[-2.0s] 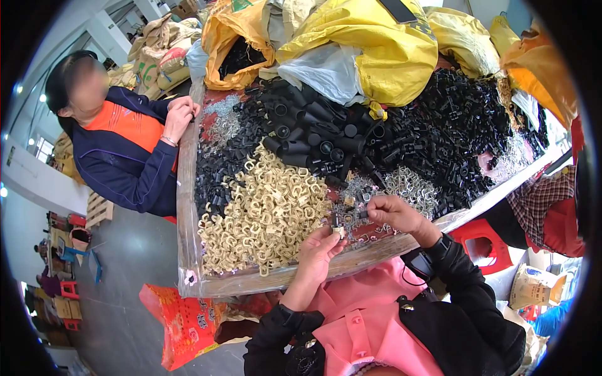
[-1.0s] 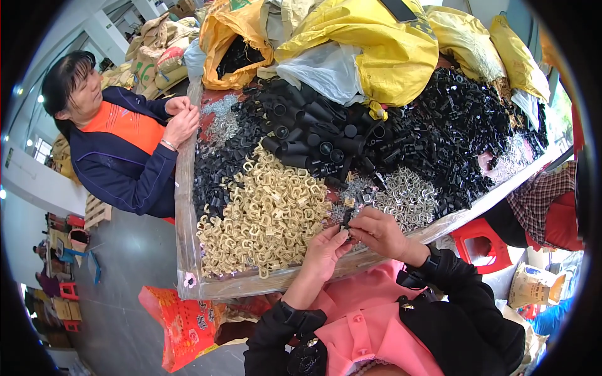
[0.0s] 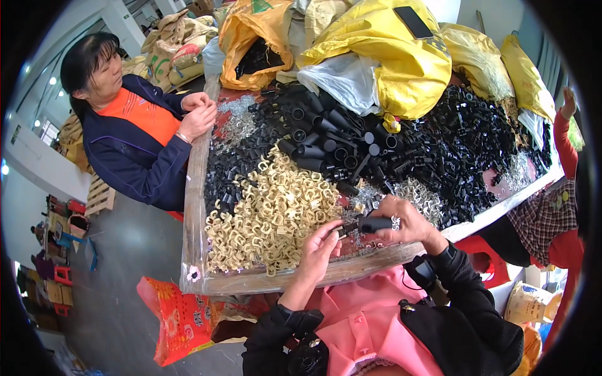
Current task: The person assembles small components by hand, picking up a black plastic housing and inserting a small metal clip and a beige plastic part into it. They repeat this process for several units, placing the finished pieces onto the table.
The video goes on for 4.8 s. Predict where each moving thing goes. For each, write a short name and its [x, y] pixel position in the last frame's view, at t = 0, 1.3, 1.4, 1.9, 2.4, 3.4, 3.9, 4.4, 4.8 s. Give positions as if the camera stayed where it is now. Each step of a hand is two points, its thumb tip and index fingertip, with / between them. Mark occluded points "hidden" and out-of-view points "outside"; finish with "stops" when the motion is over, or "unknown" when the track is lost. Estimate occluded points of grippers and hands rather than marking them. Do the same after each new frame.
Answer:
small black plastic latch insert: [347, 228] [346, 234] [347, 235] [353, 241] [360, 244] hidden hidden hidden hidden
black plastic tube housing: [374, 224] [368, 238] [369, 239] [371, 246] [378, 249] [394, 255] [441, 271] hidden hidden
small black plastic latch insert: hidden hidden hidden hidden hidden hidden hidden [336, 219] [358, 239]
left hand: [335, 234]/[339, 223] [355, 242]/[334, 208] [355, 244]/[334, 208] [360, 252]/[340, 213] [367, 255]/[344, 210] [399, 224]/[390, 200] [377, 189]/[381, 182] [342, 222]/[340, 215] [366, 241]/[363, 233]
right hand: [381, 234]/[374, 215] [373, 255]/[357, 214] [374, 256]/[357, 214] [383, 268]/[345, 229] [382, 269]/[355, 232] [393, 273]/[382, 250] [434, 282]/[428, 268] [386, 240]/[389, 238] [382, 238]/[383, 235]

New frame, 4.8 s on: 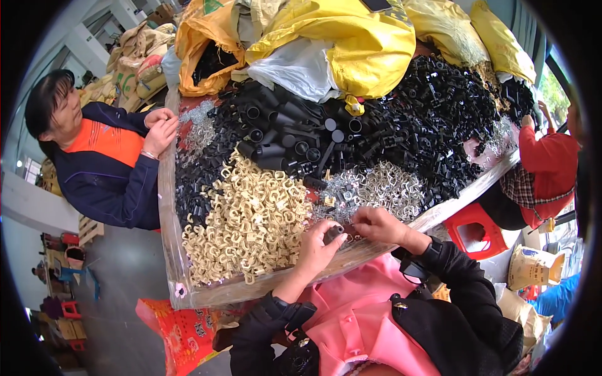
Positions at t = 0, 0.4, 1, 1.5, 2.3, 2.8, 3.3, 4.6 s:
small black plastic latch insert: [332, 234] [342, 234] [339, 226] [344, 233] [346, 233] [344, 235] [339, 226] [345, 225]
small silver metal clip: hidden hidden hidden hidden hidden hidden [384, 194] [350, 226]
left hand: [342, 235]/[338, 227] [338, 234]/[341, 222] [338, 229]/[347, 219] [336, 233]/[346, 225] [341, 243]/[350, 234] [336, 241]/[346, 233] [332, 234]/[339, 228] [338, 235]/[344, 226]
right hand: [359, 229]/[359, 226] [348, 220]/[346, 224] [357, 226]/[357, 229] [352, 242]/[353, 237] [353, 246]/[354, 242] [389, 197]/[389, 193] [381, 194]/[384, 194] [355, 229]/[357, 227]

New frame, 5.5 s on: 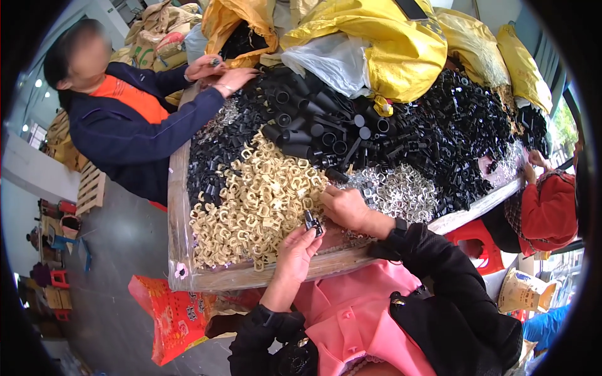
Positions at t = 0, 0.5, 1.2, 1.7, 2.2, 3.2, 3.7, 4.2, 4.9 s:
small black plastic latch insert: [312, 223] [341, 212] [347, 215] [349, 218] [348, 214] [348, 212] [350, 214] [343, 203] [320, 183]
black plastic tube housing: hidden hidden hidden hidden hidden hidden [363, 134] [367, 132] [367, 153]
small silver metal clip: [317, 227] [344, 215] hidden hidden hidden hidden hidden hidden hidden
left hand: [310, 232]/[313, 224] [336, 222]/[339, 215] [343, 226]/[348, 223] [345, 226]/[350, 225] [344, 225]/[349, 222] [341, 221]/[345, 215] [343, 224]/[349, 219] [339, 214]/[343, 212] [319, 183]/[320, 177]
right hand: [329, 208]/[331, 201] [357, 211]/[356, 214] [353, 223]/[352, 224] [353, 219]/[355, 218] [357, 219]/[358, 215] [363, 217]/[357, 211] [354, 229]/[353, 215] [363, 141]/[366, 135] [375, 161]/[370, 145]

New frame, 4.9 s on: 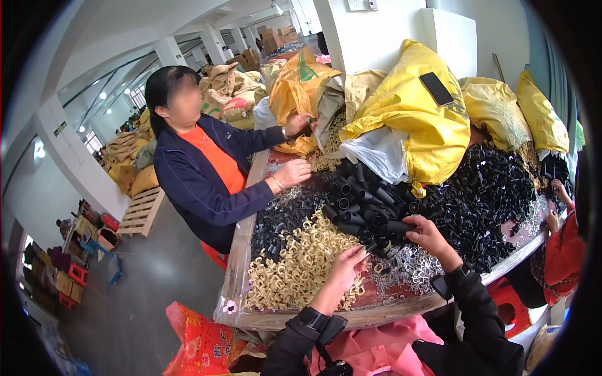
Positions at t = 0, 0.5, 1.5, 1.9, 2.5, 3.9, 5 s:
small black plastic latch insert: [363, 252] [369, 261] [372, 268] [374, 266] [377, 263] hidden hidden
black plastic tube housing: [401, 227] [391, 255] [390, 266] [383, 274] [388, 268] [443, 309] hidden
left hand: [362, 252]/[364, 247] [369, 263]/[372, 257] [374, 264]/[374, 255] [371, 263]/[365, 241] [382, 275]/[379, 250] [371, 246]/[368, 237] [377, 285]/[379, 279]
right hand: [408, 235]/[405, 222] [401, 268]/[397, 257] [382, 274]/[390, 259] [380, 287]/[370, 252] [387, 292]/[374, 247] [437, 320]/[432, 306] [390, 285]/[391, 285]

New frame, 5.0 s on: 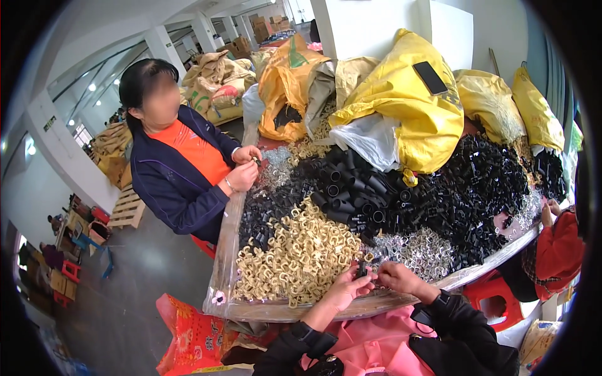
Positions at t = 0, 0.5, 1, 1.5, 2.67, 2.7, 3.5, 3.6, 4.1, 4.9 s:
small black plastic latch insert: [361, 272] [374, 276] [365, 271] [376, 266] [374, 277] [374, 278] [375, 278] [372, 278] [375, 274] [376, 270]
small silver metal clip: hidden hidden hidden hidden hidden hidden hidden hidden [412, 254] [383, 276]
right hand: [380, 275]/[382, 275] [382, 267]/[380, 269] [380, 268]/[379, 271] [384, 274]/[385, 269] [468, 340]/[454, 346] [477, 338]/[465, 348] [416, 260]/[418, 253] [416, 259]/[418, 255] [415, 254]/[412, 256] [388, 277]/[387, 278]

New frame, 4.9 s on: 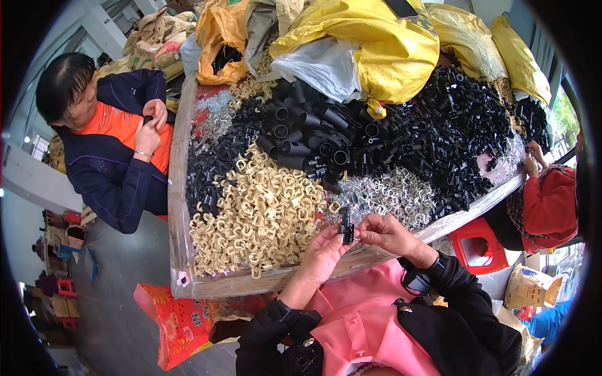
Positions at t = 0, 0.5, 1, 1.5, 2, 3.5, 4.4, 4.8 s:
small black plastic latch insert: [346, 227] [351, 230] [347, 233] [328, 225] [334, 223] [322, 223] [342, 229] [339, 226]
beige U-shaped plastic part: hidden hidden hidden hidden hidden [325, 232] [340, 235] [337, 237]
small silver metal clip: [356, 232] [348, 232] [340, 232] [333, 232] hidden hidden hidden hidden
left hand: [339, 237]/[347, 225] [343, 238]/[351, 229] [345, 242]/[352, 236] [325, 233]/[329, 228] [329, 233]/[334, 225] [321, 235]/[325, 229] [338, 234]/[343, 228] [332, 234]/[342, 233]
right hand: [361, 233]/[360, 234] [361, 237]/[365, 234] [357, 245]/[359, 239] [342, 210]/[337, 202] [350, 237]/[347, 223] [349, 214]/[347, 207] [347, 239]/[347, 228] [352, 229]/[352, 216]

